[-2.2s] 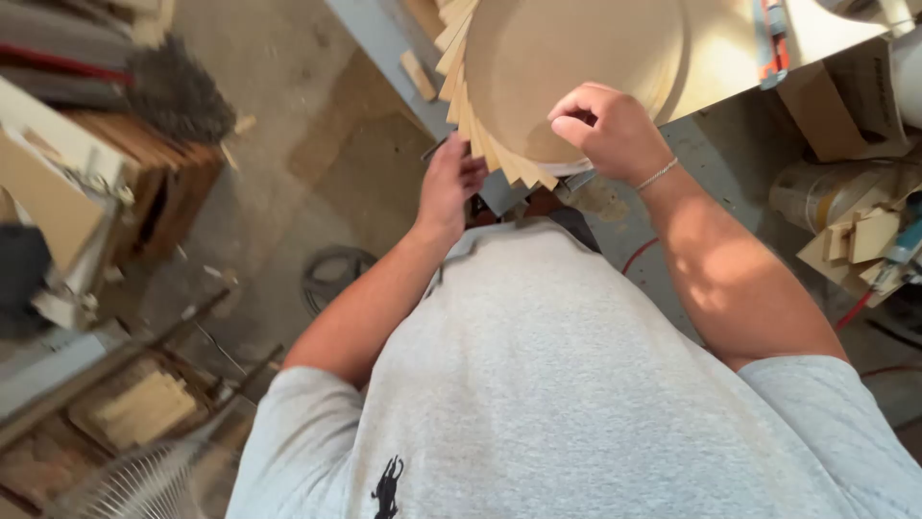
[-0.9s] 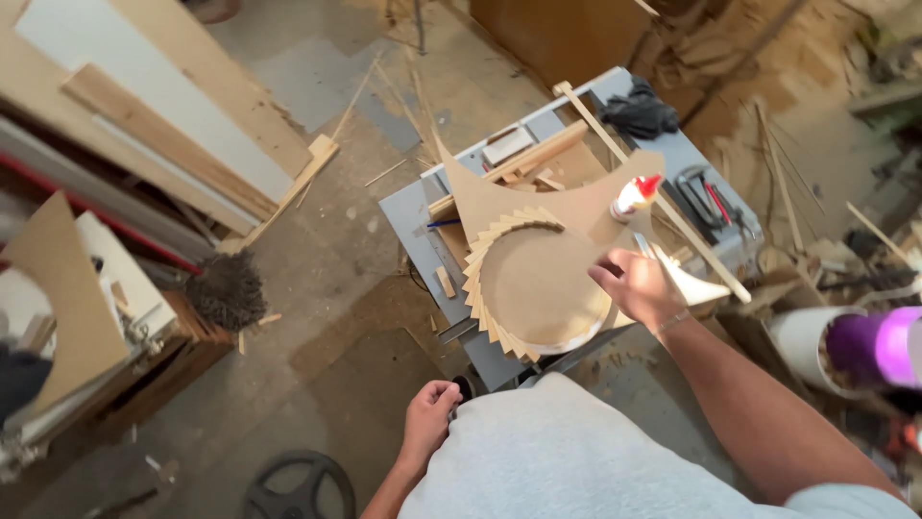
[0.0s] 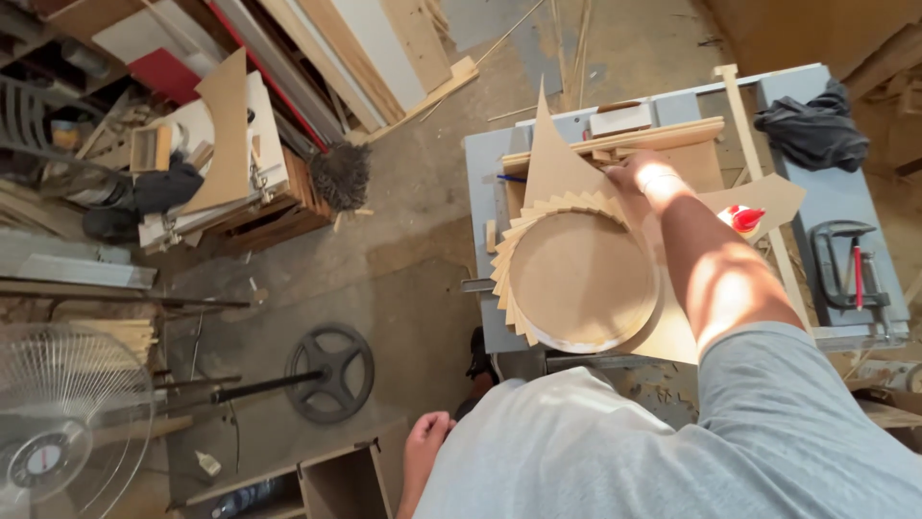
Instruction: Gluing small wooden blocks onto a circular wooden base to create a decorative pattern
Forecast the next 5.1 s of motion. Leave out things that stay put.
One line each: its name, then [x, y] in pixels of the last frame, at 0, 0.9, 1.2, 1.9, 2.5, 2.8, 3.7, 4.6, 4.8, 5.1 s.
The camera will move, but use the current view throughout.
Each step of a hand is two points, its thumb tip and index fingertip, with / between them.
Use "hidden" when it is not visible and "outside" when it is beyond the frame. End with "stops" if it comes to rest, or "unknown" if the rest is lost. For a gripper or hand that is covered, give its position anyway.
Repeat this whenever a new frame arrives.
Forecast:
bunch of wooden wedges: hidden hidden [593, 171] [592, 170] [611, 171] [586, 261] [572, 270] stops
bunch of wooden wedges: hidden hidden hidden hidden hidden hidden [628, 170] [603, 177] [562, 269] [557, 283]
left hand: [446, 413]/[454, 422] [465, 404]/[469, 413] [458, 410]/[465, 419] [440, 439]/[445, 443] [433, 437]/[439, 441] [440, 432]/[445, 434] [437, 442]/[445, 444] [434, 430]/[441, 431] stops
right hand: [604, 171]/[625, 184] [606, 176]/[607, 166] [603, 187]/[581, 180] [620, 184]/[599, 171] [634, 159]/[641, 165] [620, 248]/[611, 227] [629, 176]/[644, 157] [609, 194]/[605, 180] [564, 284]/[556, 268] [596, 183]/[589, 179]

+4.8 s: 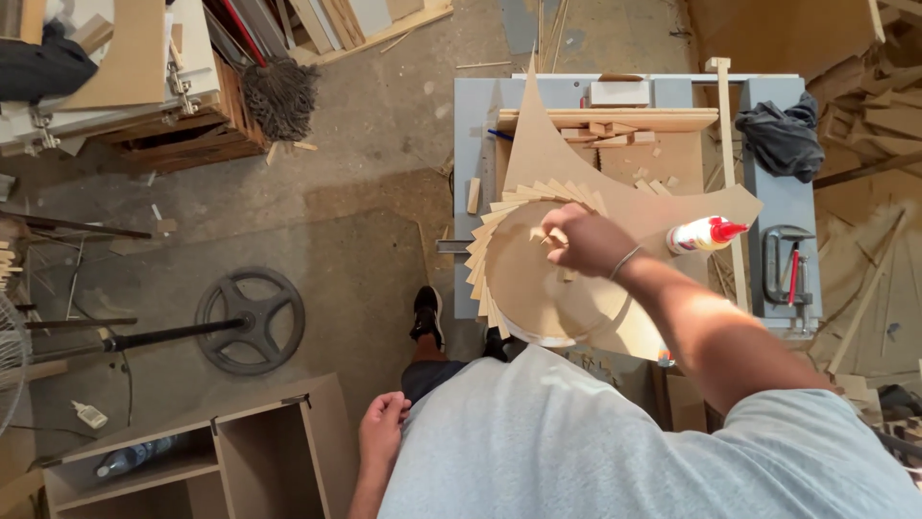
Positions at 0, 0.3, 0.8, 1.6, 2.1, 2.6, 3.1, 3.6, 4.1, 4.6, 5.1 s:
bunch of wooden wedges: hidden hidden [569, 131] [580, 132] [600, 122] [581, 228] stops
bunch of wooden wedges: hidden hidden hidden hidden hidden hidden [612, 134] [613, 148] [592, 231] [578, 248] [583, 254]
left hand: [399, 396]/[405, 397] [395, 396]/[401, 397] [392, 416]/[396, 417] [390, 406]/[396, 413] [395, 400]/[399, 404] [400, 393]/[404, 394] [397, 399]/[402, 400] [398, 401]/[403, 402] [428, 300]/[437, 298] [452, 228]/[473, 253] [461, 194]/[482, 234]
right hand: [556, 256]/[548, 239] [603, 154]/[594, 148] [575, 135]/[570, 139] [588, 137]/[584, 142] [598, 119]/[592, 91] [611, 147]/[630, 146] [619, 146]/[629, 118] [626, 152]/[629, 141] [588, 240]/[596, 234] [568, 257]/[589, 236] [614, 280]/[623, 271]

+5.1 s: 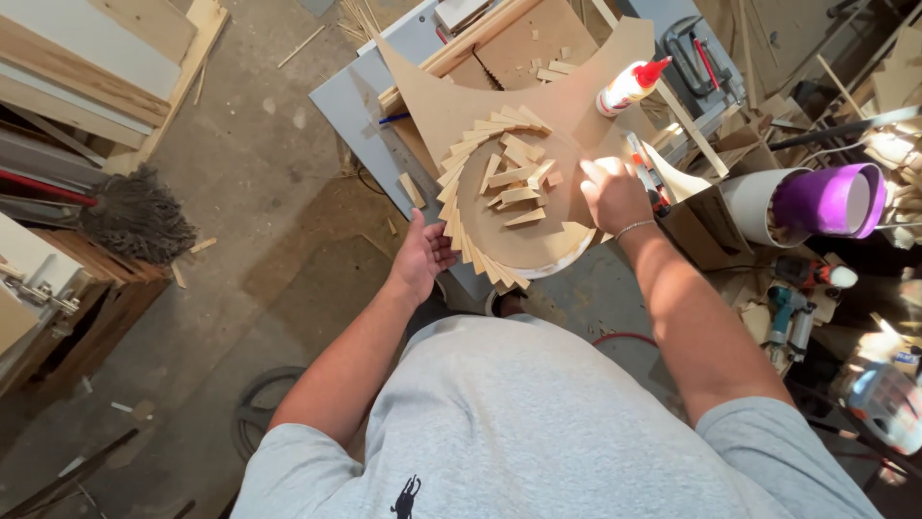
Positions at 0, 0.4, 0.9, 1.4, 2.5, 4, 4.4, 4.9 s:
small wooden wedge block: hidden hidden hidden hidden [533, 262] [516, 303] [502, 284] [503, 280]
left hand: [411, 208]/[452, 226] [387, 182]/[408, 194] [319, 508]/[350, 514] [358, 386]/[361, 399] [506, 273]/[497, 238] [504, 287]/[511, 284] [459, 274]/[454, 287] [501, 258]/[484, 260]
right hand: [584, 181]/[584, 167] [582, 205]/[589, 184] [759, 393]/[774, 401] [859, 511]/[871, 507] [542, 260]/[531, 271] [523, 316]/[518, 313] [515, 296]/[511, 295] [512, 293]/[510, 296]

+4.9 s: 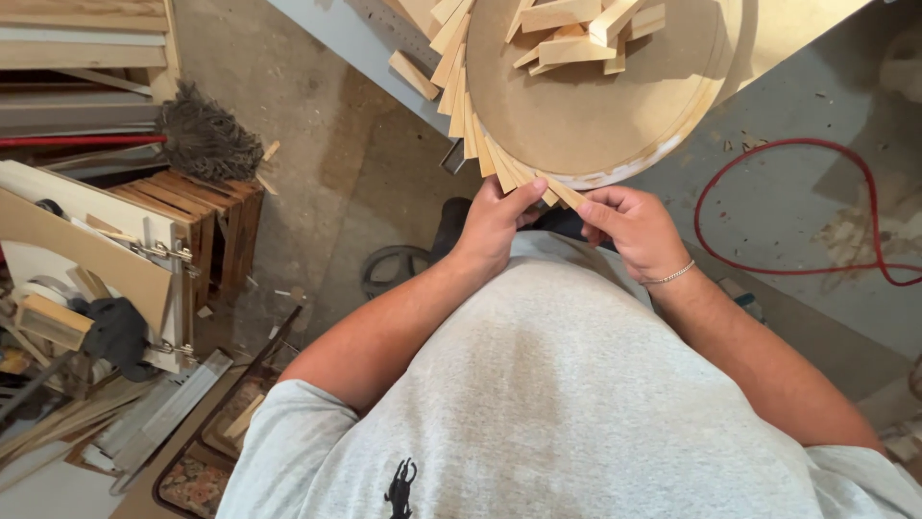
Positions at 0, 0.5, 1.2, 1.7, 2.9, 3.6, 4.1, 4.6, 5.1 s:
small wooden wedge block: [565, 193] [565, 194] [554, 191] [552, 191] [544, 195] [543, 187] [541, 189] [534, 191] [531, 192]
left hand: [552, 176]/[532, 168] [555, 176]/[533, 176] [558, 171]/[533, 176] [556, 173]/[532, 180] [541, 175]/[526, 176] [542, 171]/[530, 173] [543, 170]/[529, 170] [517, 188]/[515, 170] [526, 197]/[517, 176]
right hand: [581, 205]/[580, 206] [583, 214]/[600, 204] [566, 204]/[569, 198] [565, 200]/[567, 203] [559, 188]/[544, 189] [561, 189]/[544, 190] [561, 189]/[544, 190] [543, 199]/[551, 158] [532, 202]/[541, 160]

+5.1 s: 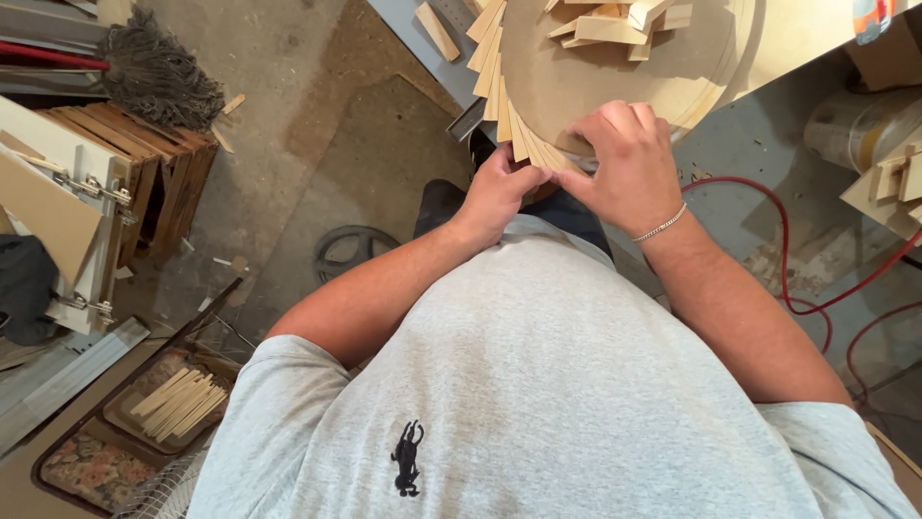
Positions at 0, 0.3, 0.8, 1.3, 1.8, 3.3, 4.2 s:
small wooden wedge block: [559, 164] [560, 161] [583, 167] hidden hidden [593, 177] [593, 177]
left hand: [554, 168]/[543, 148] [511, 174]/[501, 157] [517, 193]/[510, 182] [591, 197]/[570, 180] [595, 186]/[580, 181] [513, 278]/[504, 270] [494, 194]/[491, 187]
right hand: [555, 175]/[573, 134] [569, 165]/[583, 135] [579, 159]/[595, 142] [576, 181]/[597, 156] [580, 179]/[601, 154] [607, 143]/[604, 135] [661, 63]/outside

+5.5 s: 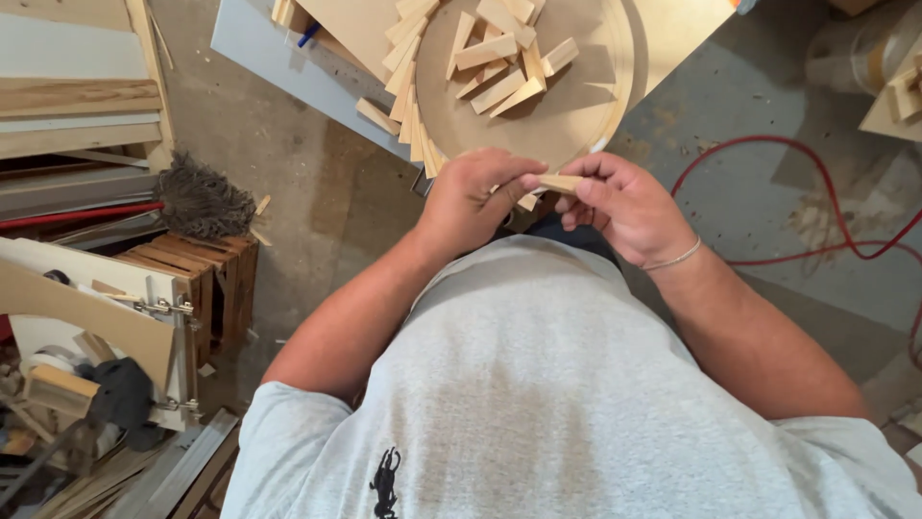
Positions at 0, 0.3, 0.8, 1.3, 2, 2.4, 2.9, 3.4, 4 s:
small wooden wedge block: [559, 183] [556, 192] [541, 193] [536, 191] stops
left hand: [538, 175]/[547, 170] [539, 173]/[547, 173] [519, 166]/[506, 178] [513, 175]/[507, 169] [504, 173]/[506, 166] [506, 178]/[506, 165] [506, 170]/[507, 167] [495, 154]/[503, 167] [489, 171]/[501, 167]
right hand: [579, 184]/[567, 170] [572, 201]/[569, 200] [557, 199]/[560, 208] [552, 198]/[554, 204] [551, 197]/[552, 205] [551, 197]/[553, 203] [562, 184]/[574, 190] [562, 191]/[554, 189] [552, 207]/[534, 199]

